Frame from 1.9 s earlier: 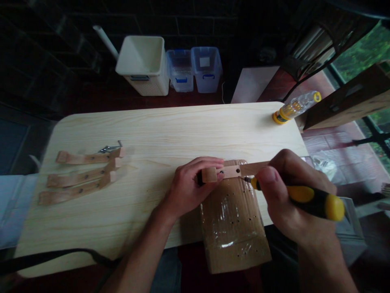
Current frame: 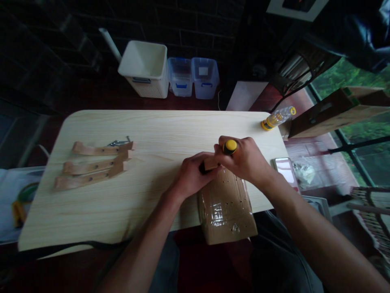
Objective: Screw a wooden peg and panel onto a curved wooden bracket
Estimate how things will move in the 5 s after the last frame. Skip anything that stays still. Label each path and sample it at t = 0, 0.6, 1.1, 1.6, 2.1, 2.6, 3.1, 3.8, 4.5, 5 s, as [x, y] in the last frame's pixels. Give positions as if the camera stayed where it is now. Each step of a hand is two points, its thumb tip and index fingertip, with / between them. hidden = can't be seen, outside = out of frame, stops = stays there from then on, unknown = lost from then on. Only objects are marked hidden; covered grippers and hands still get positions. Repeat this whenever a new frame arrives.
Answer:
yellow and black screwdriver: [229, 148] [231, 146] [230, 145] [228, 148] [229, 152] [227, 156] [224, 160] [221, 165] [225, 164] [226, 163]
right hand: [216, 154]/[222, 158] [218, 152]/[221, 156] [219, 150]/[222, 155] [217, 150]/[219, 155] [214, 153]/[220, 155] [226, 156]/[222, 161] [226, 162]/[228, 158] [226, 161]/[226, 165] [234, 163]/[228, 162] [229, 161]/[230, 162]

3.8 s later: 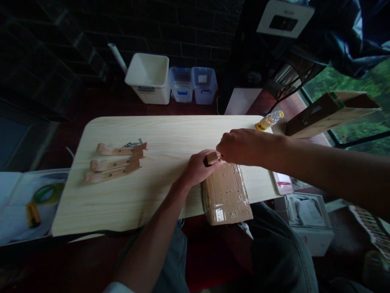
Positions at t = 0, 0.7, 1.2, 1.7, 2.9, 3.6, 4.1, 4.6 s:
right hand: [225, 153]/[225, 156] [231, 154]/[226, 154] [227, 153]/[228, 155] [230, 154]/[225, 154] [227, 154]/[225, 152] [224, 156]/[223, 147] [227, 160]/[226, 153] [226, 159]/[221, 160]

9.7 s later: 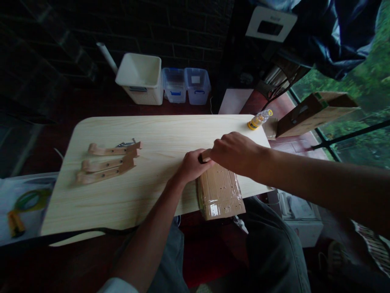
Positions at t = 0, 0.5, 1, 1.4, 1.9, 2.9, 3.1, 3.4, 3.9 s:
right hand: [218, 159]/[211, 159] [217, 158]/[217, 148] [218, 161]/[210, 158] [218, 158]/[214, 156] [220, 160]/[216, 152] [223, 156]/[217, 153] [222, 155]/[216, 158] [219, 157]/[219, 150] [221, 155]/[215, 152]

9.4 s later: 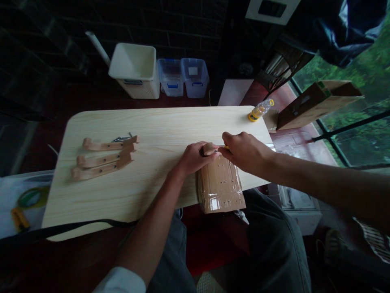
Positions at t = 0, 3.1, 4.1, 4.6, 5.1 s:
right hand: [222, 147]/[225, 144] [228, 147]/[222, 151] [220, 148]/[220, 146] [227, 148]/[220, 148] [219, 146]/[227, 146]

